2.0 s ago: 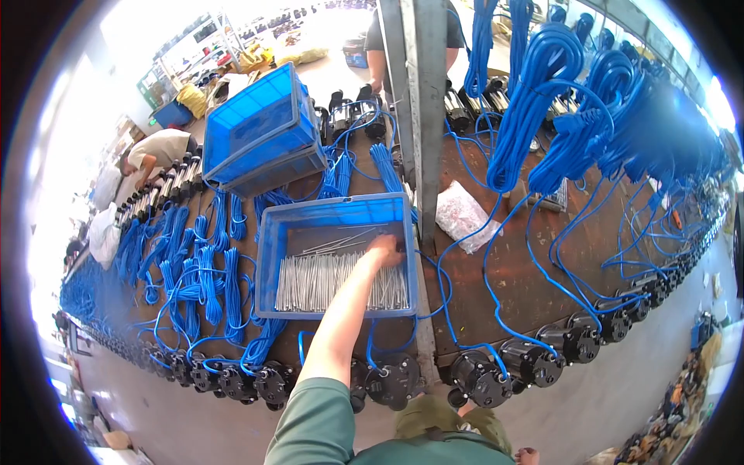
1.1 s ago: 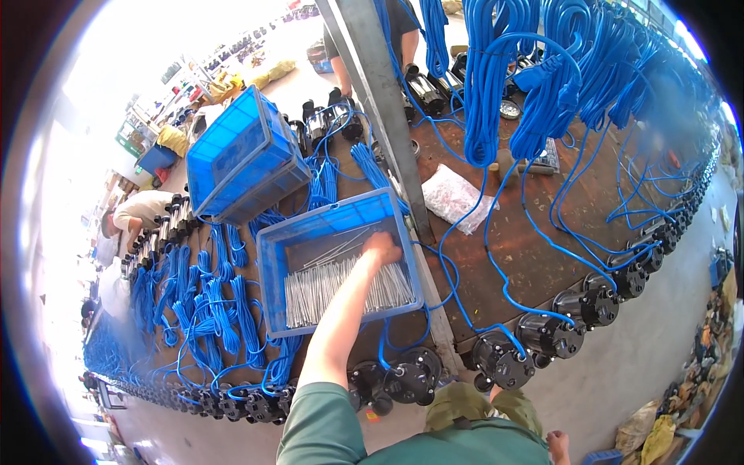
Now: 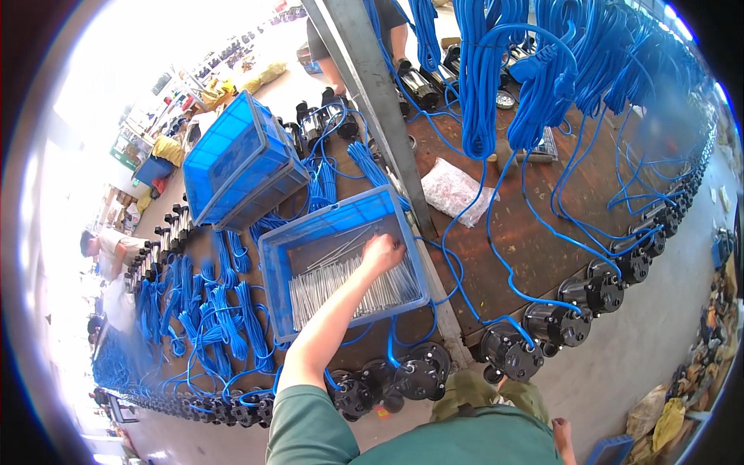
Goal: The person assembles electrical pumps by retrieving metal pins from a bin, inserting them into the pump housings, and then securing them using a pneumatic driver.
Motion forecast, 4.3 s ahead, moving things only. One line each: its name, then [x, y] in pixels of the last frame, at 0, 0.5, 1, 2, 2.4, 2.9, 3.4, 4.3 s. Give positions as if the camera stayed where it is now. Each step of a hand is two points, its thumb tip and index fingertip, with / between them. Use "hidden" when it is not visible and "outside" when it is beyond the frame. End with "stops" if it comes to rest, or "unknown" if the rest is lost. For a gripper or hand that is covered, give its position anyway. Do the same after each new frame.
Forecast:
bundle of long silver bolts: [395, 260] [396, 253] [378, 259] [352, 280] [311, 304] [259, 387] [536, 401] [727, 313]
left hand: [403, 246]/[397, 246] [402, 243]/[394, 245] [378, 234]/[369, 245] [353, 257]/[346, 270] [298, 280]/[293, 297] [218, 360]/[222, 379] [586, 343]/[548, 366] [721, 292]/[722, 306]
right hand: [552, 420]/[551, 423] [552, 421]/[550, 423] [556, 410]/[558, 408] [376, 272]/[376, 270] [353, 269]/[364, 265] [358, 269]/[360, 264] [553, 359]/[495, 353] [731, 301]/[731, 303]

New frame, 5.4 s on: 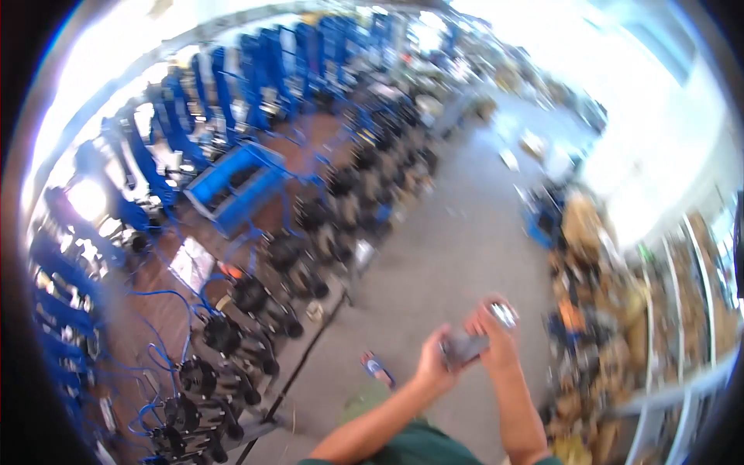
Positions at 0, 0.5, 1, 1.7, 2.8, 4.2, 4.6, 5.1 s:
bundle of long silver bolts: [477, 335] [393, 238] [348, 229] [322, 289] [311, 302] [323, 313] [322, 300] [335, 280]
long silver bolt: hidden hidden hidden hidden hidden [276, 253] [287, 264] hidden
left hand: [444, 326]/[462, 325] [392, 226]/[410, 220] [354, 216]/[348, 214] [318, 279]/[321, 277] [303, 290]/[302, 289] [316, 300]/[316, 301] [316, 289]/[311, 288] [335, 265]/[327, 269]
right hand: [477, 310]/[484, 311] [412, 263]/[402, 260] [346, 216]/[340, 219] [280, 202]/[280, 202] [248, 225]/[247, 221] [276, 247]/[271, 244] [291, 255]/[284, 257] [324, 264]/[310, 264]

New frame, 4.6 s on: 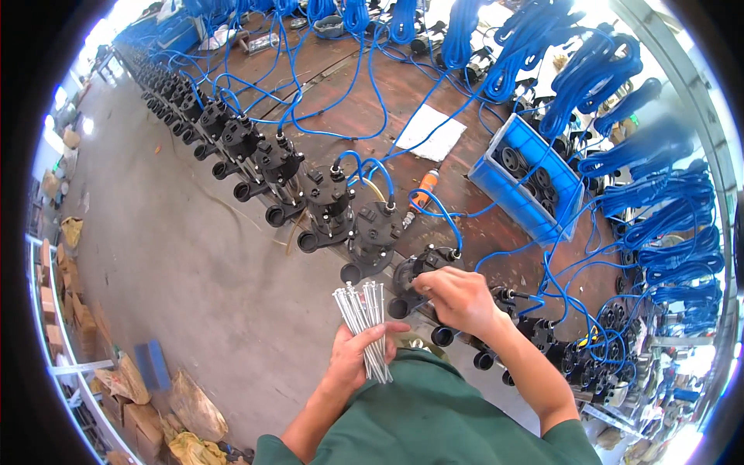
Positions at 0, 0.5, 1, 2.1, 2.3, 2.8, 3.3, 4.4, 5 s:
bundle of long silver bolts: [367, 330] [394, 348] [396, 358] [414, 360] [417, 359] [427, 354] [428, 354] [450, 365] [441, 368]
long silver bolt: hidden [419, 329] [474, 290] hidden hidden hidden hidden hidden hidden
long silver bolt: hidden hidden hidden hidden hidden hidden hidden [556, 333] [537, 275]
left hand: [382, 326]/[388, 313] [413, 350]/[413, 334] [407, 353]/[411, 349] [428, 357]/[432, 355] [432, 355]/[431, 353] [443, 351]/[442, 348] [443, 350]/[445, 353] [462, 369]/[464, 366] [450, 366]/[448, 371]
right hand: [429, 289]/[423, 283] [414, 339]/[419, 314] [481, 287]/[486, 282] [500, 314]/[504, 311] [495, 320]/[496, 315] [482, 330]/[503, 296] [535, 280]/[541, 279] [566, 325]/[571, 315] [535, 284]/[542, 275]

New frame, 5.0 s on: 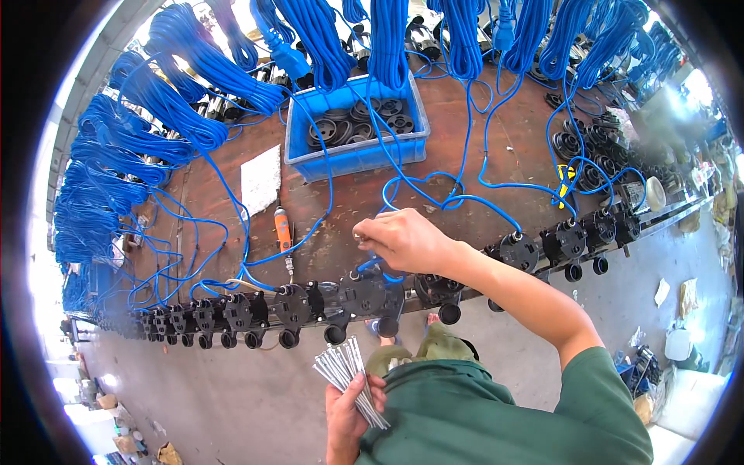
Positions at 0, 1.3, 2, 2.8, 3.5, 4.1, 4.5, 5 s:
bundle of long silver bolts: [352, 381] [377, 393] [348, 229] [359, 277] [378, 347] [418, 378] [410, 380] [412, 371]
long silver bolt: hidden hidden hidden hidden hidden [457, 330] [443, 296] hidden
left hand: [358, 375]/[367, 377] [383, 383]/[384, 378] [355, 250]/[343, 247] [374, 236]/[372, 237] [391, 343]/[397, 335] [430, 370]/[436, 367] [419, 379]/[419, 360] [425, 369]/[431, 359]
right hand: [367, 246]/[363, 233] [416, 292]/[414, 277] [398, 288]/[392, 276] [379, 254]/[376, 246] [400, 343]/[401, 315] [461, 318]/[462, 315] [450, 289]/[448, 279] [438, 323]/[435, 308]

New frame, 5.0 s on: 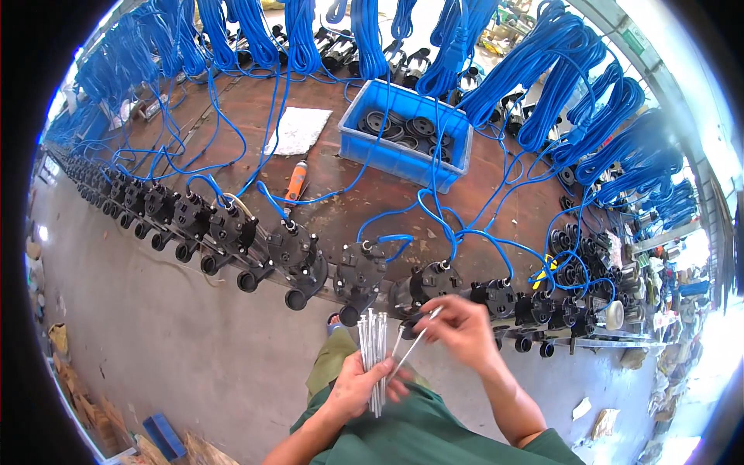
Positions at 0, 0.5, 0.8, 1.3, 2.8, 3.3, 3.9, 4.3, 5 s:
bundle of long silver bolts: [374, 359] [360, 327] [367, 331] [415, 347] [406, 348] [414, 352] [416, 357] [432, 352] [439, 352]
long silver bolt: [416, 341] [446, 259] [441, 257] hidden hidden hidden hidden hidden hidden
left hand: [390, 361]/[396, 356] [374, 329]/[379, 330] [382, 334]/[386, 333] [428, 347]/[430, 345] [423, 352]/[423, 351] [428, 358]/[428, 353] [432, 360]/[433, 361] [443, 356]/[446, 355] [455, 354]/[456, 352]
right hand: [426, 320]/[427, 307] [447, 257]/[448, 252] [445, 259]/[444, 251] [477, 289]/[475, 281] [507, 290]/[507, 287] [470, 323]/[465, 308] [520, 302]/[522, 296] [505, 316]/[507, 307] [488, 327]/[501, 296]

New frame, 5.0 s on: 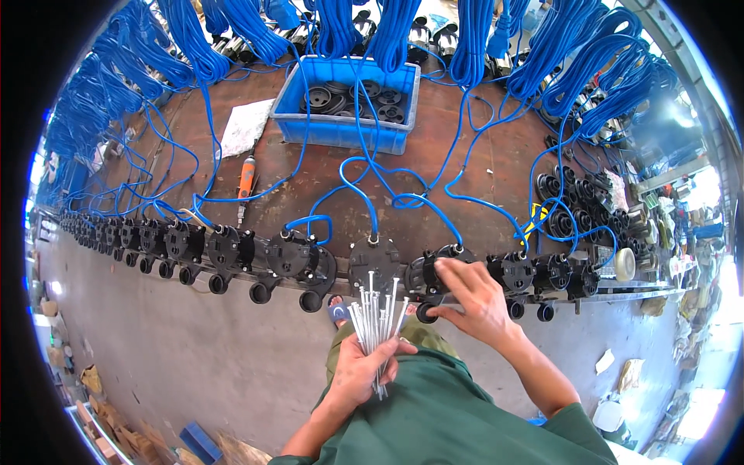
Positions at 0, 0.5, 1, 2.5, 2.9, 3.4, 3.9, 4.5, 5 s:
bundle of long silver bolts: [377, 337] [373, 332] [377, 331] [413, 310] [406, 331] [435, 329] [470, 347] [491, 347] [469, 332]
long silver bolt: hidden [462, 246] [440, 224] hidden hidden hidden hidden hidden hidden
long silver bolt: hidden hidden hidden hidden [500, 267] [488, 279] hidden hidden hidden
long silver bolt: hidden hidden hidden hidden hidden hidden hidden [538, 327] [551, 281]
left hand: [395, 339]/[400, 336] [392, 331]/[397, 337] [391, 334]/[400, 328] [435, 345]/[429, 347] [421, 343]/[423, 341] [441, 335]/[456, 342] [479, 351]/[482, 337] [501, 356]/[502, 352] [478, 322]/[481, 319]
right hand: [438, 304]/[444, 267] [481, 235]/[482, 227] [440, 229]/[445, 219] [490, 241]/[492, 222] [503, 271]/[507, 257] [500, 272]/[505, 262] [485, 339]/[485, 305] [556, 295]/[554, 286] [563, 268]/[568, 263]

